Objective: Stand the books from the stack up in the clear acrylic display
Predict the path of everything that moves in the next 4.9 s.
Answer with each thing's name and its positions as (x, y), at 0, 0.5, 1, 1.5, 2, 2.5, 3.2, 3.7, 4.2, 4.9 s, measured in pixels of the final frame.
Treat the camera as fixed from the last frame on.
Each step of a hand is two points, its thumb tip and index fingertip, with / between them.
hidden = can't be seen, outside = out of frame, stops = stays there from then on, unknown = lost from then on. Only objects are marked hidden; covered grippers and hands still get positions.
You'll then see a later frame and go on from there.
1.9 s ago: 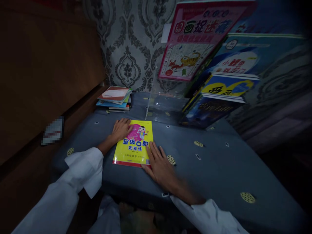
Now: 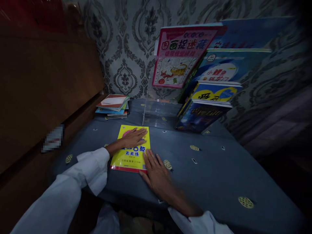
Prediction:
yellow math workbook: (133, 146) (132, 147) (132, 148) (134, 150) (142, 143) (149, 150) (149, 140) (200, 14) (194, 24) (188, 33)
left hand: (145, 141)/(148, 132) (132, 146)/(130, 135) (120, 136)/(118, 132) (124, 134)/(121, 139) (130, 131)/(132, 128) (135, 145)/(134, 140) (131, 140)/(127, 133) (165, 43)/(163, 38) (169, 40)/(166, 35) (166, 46)/(162, 43)
right hand: (139, 170)/(142, 154) (139, 171)/(142, 154) (140, 172)/(141, 154) (146, 162)/(146, 149) (152, 142)/(149, 133) (158, 154)/(153, 148) (160, 140)/(155, 137) unknown

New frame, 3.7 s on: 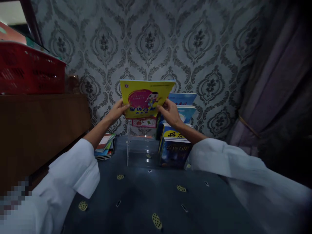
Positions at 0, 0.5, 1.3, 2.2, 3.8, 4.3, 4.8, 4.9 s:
yellow math workbook: (144, 101) (146, 99) (144, 101) (145, 109) (136, 116) stops
red-brown book with white panel: (95, 143) (95, 143) (95, 143) (95, 143) (92, 146) (89, 195) (101, 202) (100, 204)
left hand: (133, 106)/(132, 102) (136, 103)/(135, 99) (136, 105)/(134, 102) (135, 106)/(136, 107) (100, 152)/(101, 150) (116, 205)/(113, 206) (109, 198)/(110, 191) (105, 189)/(107, 180)

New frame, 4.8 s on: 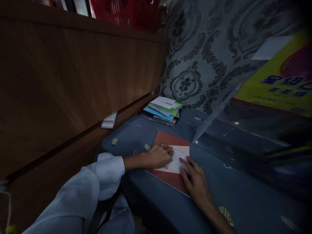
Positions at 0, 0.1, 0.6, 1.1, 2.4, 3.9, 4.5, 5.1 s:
red-brown book with white panel: (172, 159) (169, 159) (171, 159) (169, 159) (170, 157) (180, 161) stops
left hand: (171, 159)/(172, 153) (168, 149)/(169, 143) (167, 146)/(167, 135) (167, 145)/(166, 136) (166, 145)/(166, 137) (144, 176)/(155, 169) (156, 169)/(164, 163) (161, 143)/(163, 139)
right hand: (181, 168)/(177, 159) (182, 168)/(177, 159) (170, 145)/(165, 134) (177, 146)/(180, 139) (179, 192)/(176, 173) (180, 190)/(175, 173) (180, 191)/(176, 173) (185, 187)/(179, 176)

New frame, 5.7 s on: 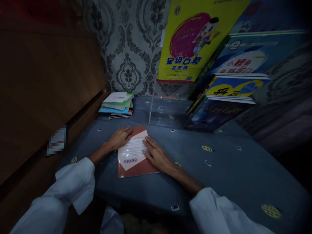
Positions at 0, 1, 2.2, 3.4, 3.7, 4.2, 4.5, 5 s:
left hand: (131, 135)/(133, 129) (144, 134)/(148, 131) (148, 154)/(154, 151) (140, 186)/(149, 174) (123, 190)/(133, 177) (120, 191)/(128, 178) (120, 183)/(127, 172) (121, 146)/(125, 139)
right hand: (143, 151)/(141, 140) (143, 150)/(142, 137) (153, 169)/(148, 157) (161, 190)/(154, 173) (161, 189)/(154, 173) (134, 193)/(125, 175) (136, 189)/(128, 172) (125, 151)/(120, 142)

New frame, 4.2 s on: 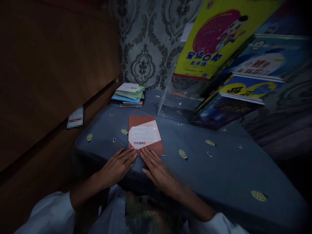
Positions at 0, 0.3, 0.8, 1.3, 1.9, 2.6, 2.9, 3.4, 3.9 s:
left hand: (132, 164)/(139, 155) (132, 158)/(138, 151) (132, 130)/(136, 125) (133, 122)/(135, 119) (133, 122)/(135, 118) (135, 127)/(136, 119) (135, 127)/(135, 120) (135, 120)/(133, 116) (142, 128)/(141, 126)
right hand: (143, 168)/(137, 152) (145, 165)/(139, 150) (136, 134)/(131, 127) (139, 125)/(136, 119) (148, 123)/(146, 118) (151, 137)/(149, 128) (152, 143)/(150, 132) (153, 145)/(152, 134) (157, 146)/(157, 135)

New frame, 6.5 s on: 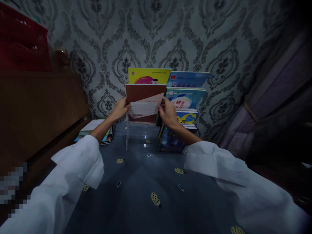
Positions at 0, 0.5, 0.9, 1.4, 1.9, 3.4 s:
left hand: (129, 106)/(132, 100) (127, 105)/(129, 106) (130, 107)/(131, 106) (129, 108)/(131, 107) (119, 112)/(123, 111) (98, 140)/(101, 140)

